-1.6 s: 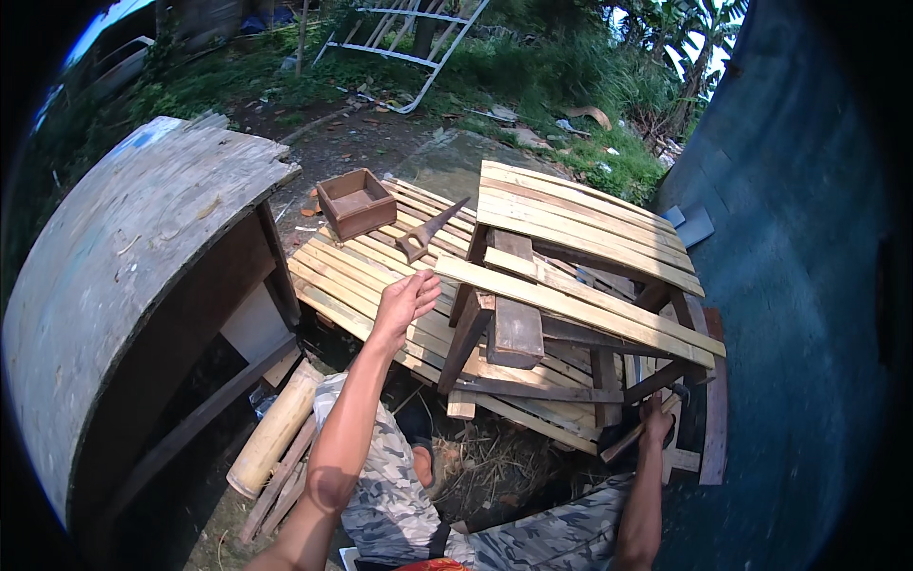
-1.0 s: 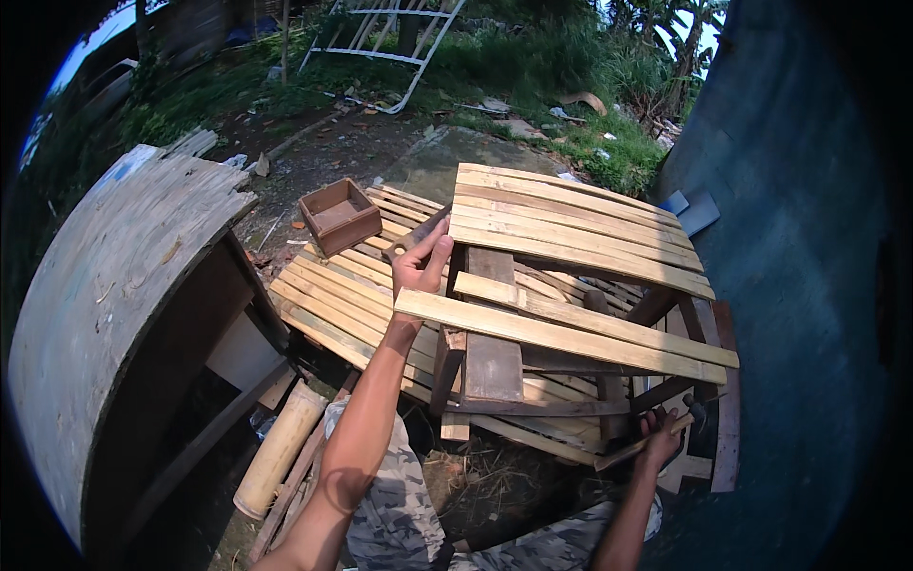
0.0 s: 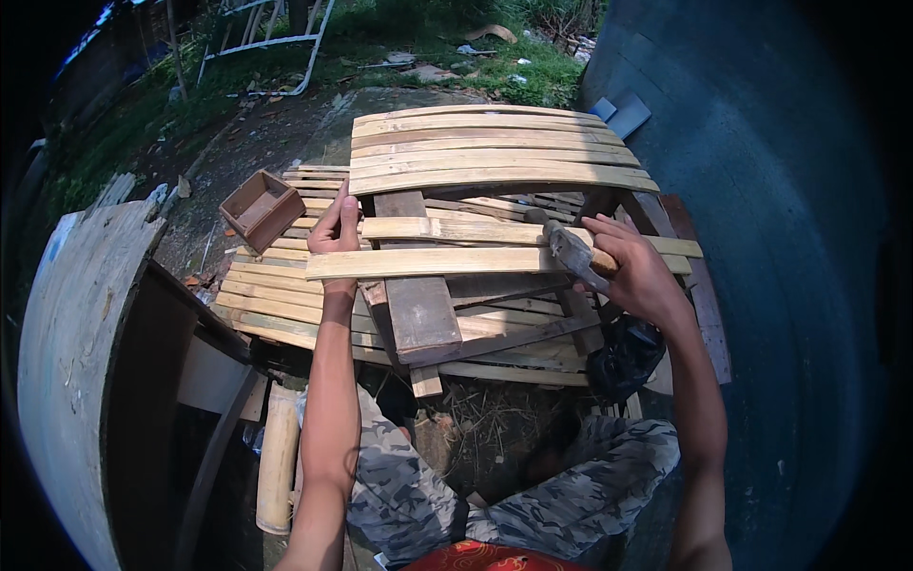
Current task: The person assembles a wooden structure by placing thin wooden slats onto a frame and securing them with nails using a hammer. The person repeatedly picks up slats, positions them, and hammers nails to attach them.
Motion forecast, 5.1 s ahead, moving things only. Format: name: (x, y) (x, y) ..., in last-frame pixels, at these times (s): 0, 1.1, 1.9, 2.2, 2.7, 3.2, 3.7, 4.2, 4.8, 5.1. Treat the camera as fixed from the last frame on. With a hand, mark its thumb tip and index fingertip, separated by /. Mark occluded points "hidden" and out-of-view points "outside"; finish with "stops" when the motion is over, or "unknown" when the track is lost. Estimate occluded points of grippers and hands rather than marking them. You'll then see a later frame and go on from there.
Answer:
claw hammer with wooden handle: (588, 258) (682, 300) (633, 323) (636, 345) (711, 318) (662, 174) (677, 201) stops
wooden frame with slatted top: (506, 271) (521, 255) (514, 256) (512, 282) (508, 292) (516, 281) stops
pale bamboo slat: (506, 176) (536, 198) (536, 198) (536, 198) (536, 198) (515, 207) (495, 207) (518, 207) (509, 206) (504, 210)
left hand: (349, 197)/(347, 180) (352, 203)/(346, 191) (328, 293)/(346, 275) (344, 335)/(332, 314) (306, 295)/(329, 279) (331, 202)/(333, 192) (343, 227)/(339, 212) (326, 233)/(326, 224) (329, 232)/(330, 223) (334, 233)/(338, 220)
right hand: (587, 281)/(595, 255) (667, 314)/(685, 313) (658, 274)/(643, 268) (666, 300)/(653, 292) (704, 291)/(698, 291) (654, 179)/(659, 181) (666, 198)/(673, 201) (674, 200)/(674, 210) (666, 208)/(669, 223) (669, 206)/(671, 219)

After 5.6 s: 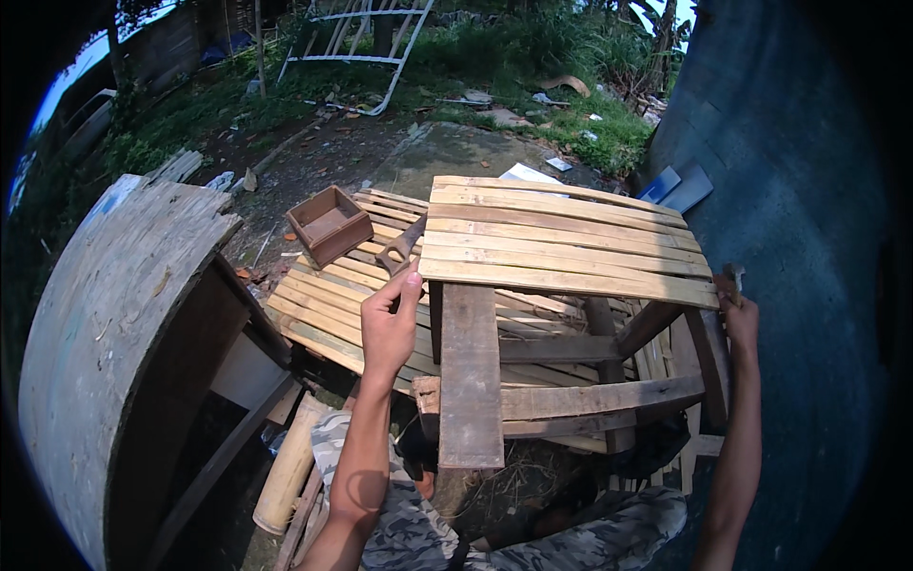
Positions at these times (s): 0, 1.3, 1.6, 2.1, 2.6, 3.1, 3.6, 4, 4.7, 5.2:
claw hammer with wooden handle: (732, 290) (741, 403) (687, 445) (660, 444) (658, 468) (673, 459) (672, 454) (676, 463) (674, 463) (667, 469)
wooden frame with slatted top: (565, 351) (565, 351) (565, 351) (546, 331) (552, 328) (544, 321) (553, 329) (552, 339) (570, 337) (570, 337)
pale bamboo slat: (573, 284) (605, 257) stops
left hand: (416, 276)/(420, 263) (373, 440)/(391, 446) (568, 488)/(567, 482) (574, 425)/(568, 405) (594, 430)/(597, 411) (623, 439)/(626, 423) (595, 424)/(576, 398) (583, 429)/(566, 406) (629, 459)/(631, 450) (607, 465)/(605, 447)
right hand: (721, 293)/(720, 298) (745, 370)/(736, 375) (679, 431)/(675, 450) (651, 454)/(652, 450) (646, 478)/(651, 472) (662, 460)/(668, 461) (661, 455)/(666, 455) (666, 456)/(669, 462) (662, 464)/(666, 468) (655, 475)/(660, 473)

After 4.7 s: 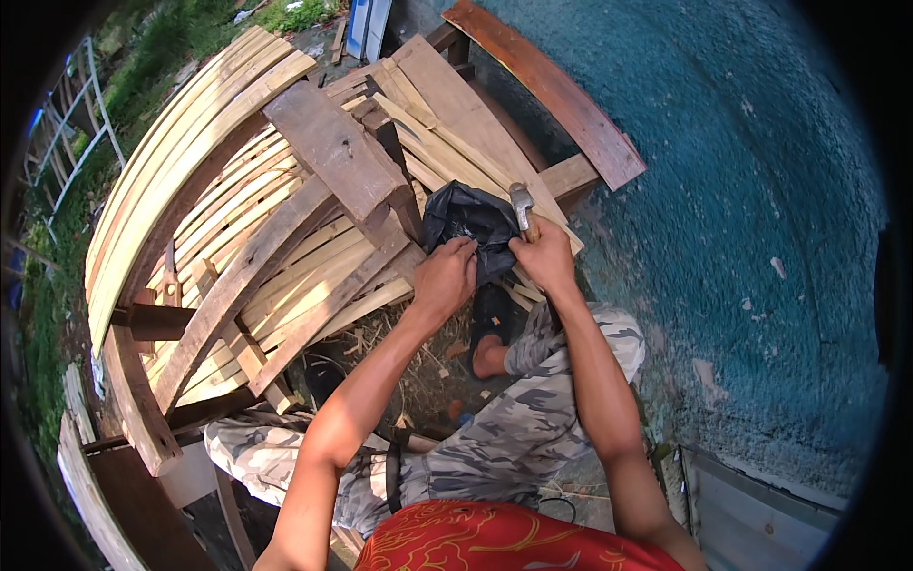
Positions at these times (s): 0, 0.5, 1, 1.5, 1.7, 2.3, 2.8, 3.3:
black plastic bag of nails: (469, 228) (468, 247) (472, 232) stops
left hand: (472, 261)/(469, 250) (457, 283)/(440, 267) (459, 248)/(456, 237) (466, 244)/(461, 237) (466, 244)/(457, 241) (457, 232)/(453, 238) (457, 236)/(452, 241) (442, 283)/(449, 276)
right hand: (514, 240)/(526, 240) (515, 259)/(524, 250) (520, 242)/(532, 240) stops

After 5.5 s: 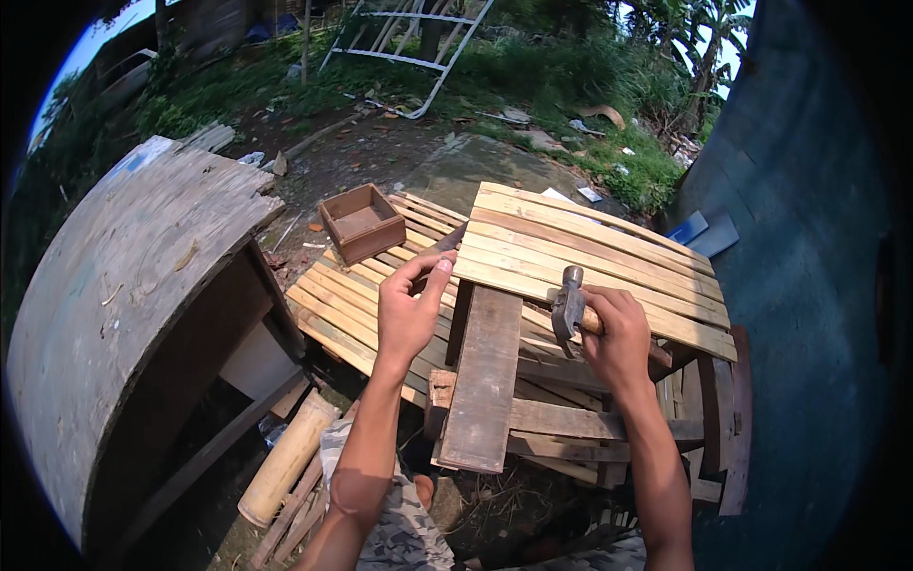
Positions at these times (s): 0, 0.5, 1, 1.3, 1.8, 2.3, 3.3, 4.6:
claw hammer with wooden handle: (585, 315) (578, 312) (582, 315) (585, 315) (588, 310) (589, 241) (553, 220) (553, 219)
left hand: (450, 263)/(456, 259) (495, 255)/(489, 251) (497, 262)/(495, 257) stops
right hand: (592, 329)/(580, 295) (584, 326)/(576, 294) (588, 328)/(579, 293) (588, 329)/(578, 292) (588, 320)/(582, 290) (578, 255)/(592, 252) (558, 241)/(567, 239) (555, 240)/(568, 241)

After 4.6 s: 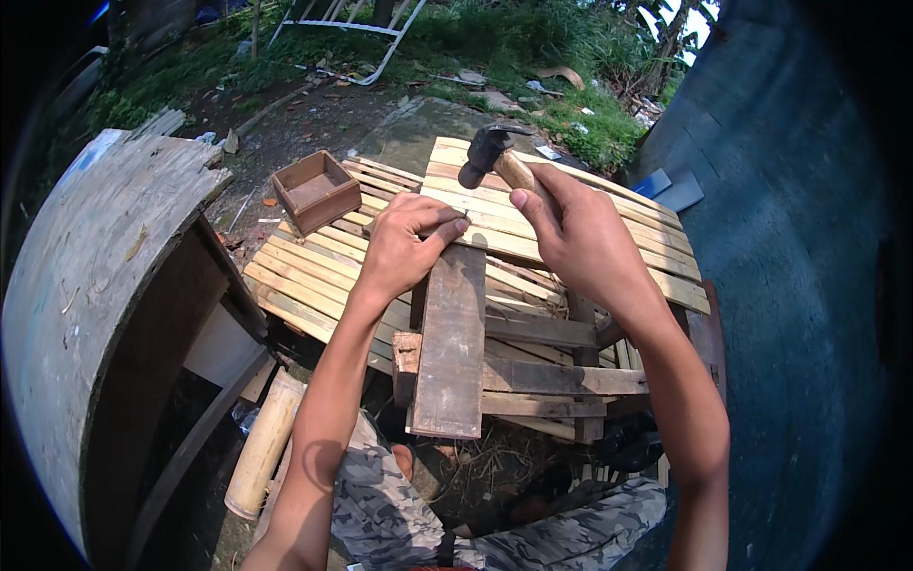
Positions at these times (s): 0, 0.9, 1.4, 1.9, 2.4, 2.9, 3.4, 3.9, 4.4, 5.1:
claw hammer with wooden handle: (515, 173) (508, 181) (544, 208) (554, 234) (547, 237) (549, 235) (547, 232) (527, 196) (517, 196) (537, 226)
left hand: (459, 229)/(459, 221) (462, 231)/(458, 221) (447, 218)/(449, 195) (458, 234)/(417, 192) (453, 229)/(415, 188) (457, 235)/(441, 193) (458, 238)/(441, 208) (454, 241)/(439, 214) stops
right hand: (518, 194)/(531, 195) (515, 195)/(530, 192) (524, 230)/(550, 225) (532, 263)/(552, 259) (533, 260)/(548, 263) (533, 261)/(550, 264) (533, 259)/(556, 266) (518, 220)/(532, 215) (520, 217)/(538, 220) (519, 259)/(544, 256)

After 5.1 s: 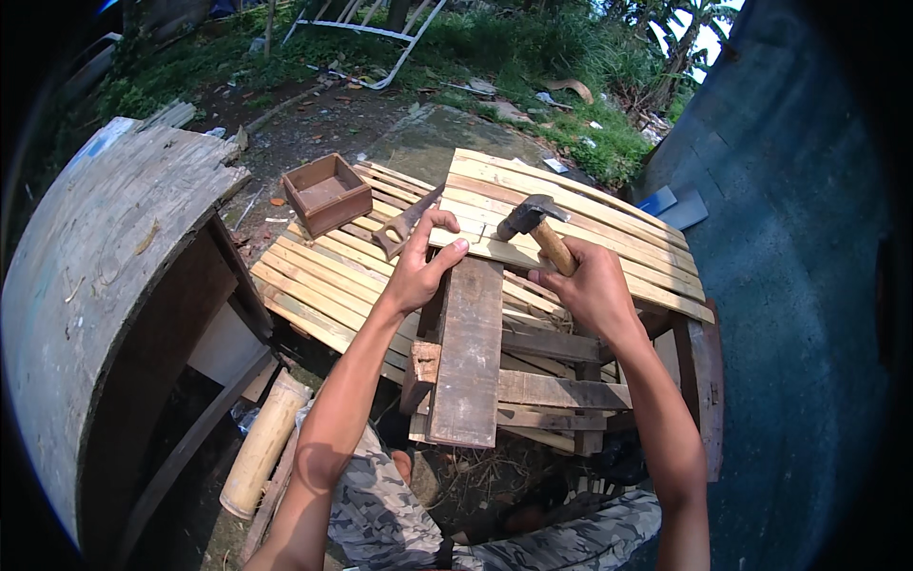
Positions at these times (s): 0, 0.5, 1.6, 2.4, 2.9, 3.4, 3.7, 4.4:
claw hammer with wooden handle: (551, 243) (550, 245) (546, 249) (546, 249) (554, 235) (596, 262) stops
left hand: (465, 247)/(455, 230) (463, 240)/(452, 209) (461, 241)/(460, 215) (464, 222)/(438, 194) (470, 226)/(459, 200) stops
right hand: (532, 274)/(556, 272) (533, 273)/(556, 274) (533, 272)/(554, 272) (533, 272)/(557, 272) (537, 264)/(560, 265) (574, 287)/(594, 277) stops

